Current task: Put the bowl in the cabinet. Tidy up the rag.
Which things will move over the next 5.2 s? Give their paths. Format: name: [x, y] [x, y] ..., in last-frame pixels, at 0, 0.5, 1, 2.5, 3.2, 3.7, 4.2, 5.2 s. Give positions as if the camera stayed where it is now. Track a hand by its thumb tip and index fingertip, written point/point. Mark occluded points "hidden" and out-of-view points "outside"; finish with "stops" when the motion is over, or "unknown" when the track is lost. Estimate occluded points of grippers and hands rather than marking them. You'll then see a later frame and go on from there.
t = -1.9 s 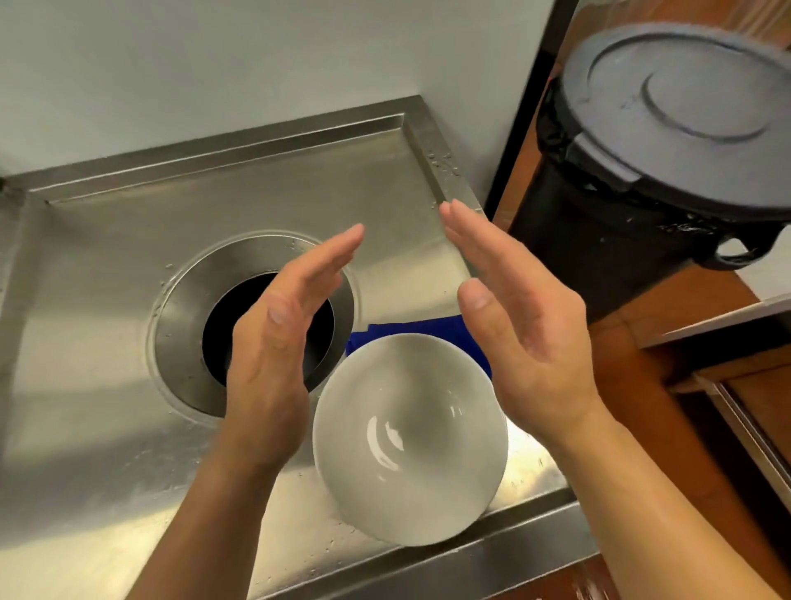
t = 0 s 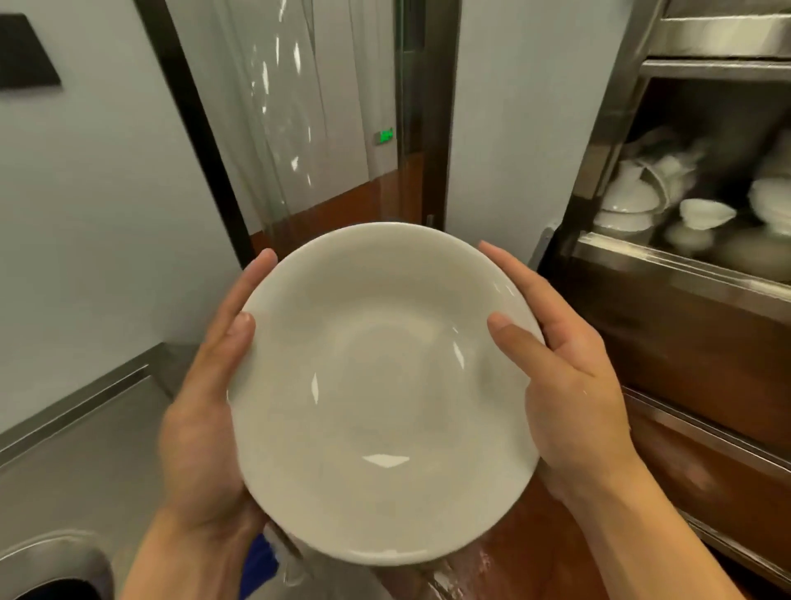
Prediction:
white bowl: [386, 392] [786, 254] outside outside outside hidden hidden hidden
blue rag: [257, 563] [257, 563] [257, 563] [257, 563] [257, 563] [257, 563] [257, 563] [211, 590]
right hand: [490, 316]/[489, 245] outside outside outside outside outside/[703, 152] outside/[149, 583] [218, 543]/[219, 510]

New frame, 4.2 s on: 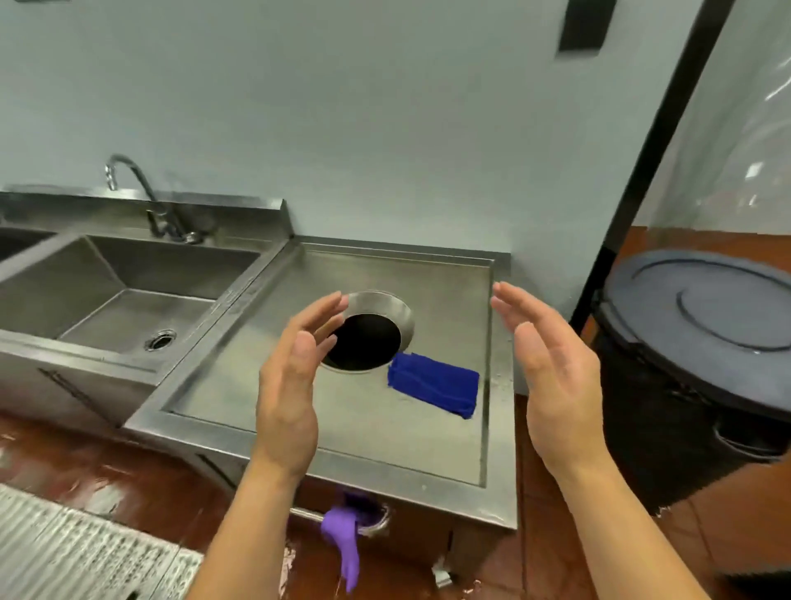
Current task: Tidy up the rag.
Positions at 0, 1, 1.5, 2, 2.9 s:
blue rag: [434, 384] [433, 393] [434, 392] [385, 302] [245, 290]
left hand: [303, 319]/[336, 290] [420, 369]/[405, 350] [417, 368]/[415, 362] [358, 272]/[354, 263] [214, 259]/[205, 249]
right hand: [515, 324]/[496, 288] [456, 374]/[468, 361] [453, 374]/[455, 369] [411, 281]/[413, 270] [258, 264]/[262, 255]

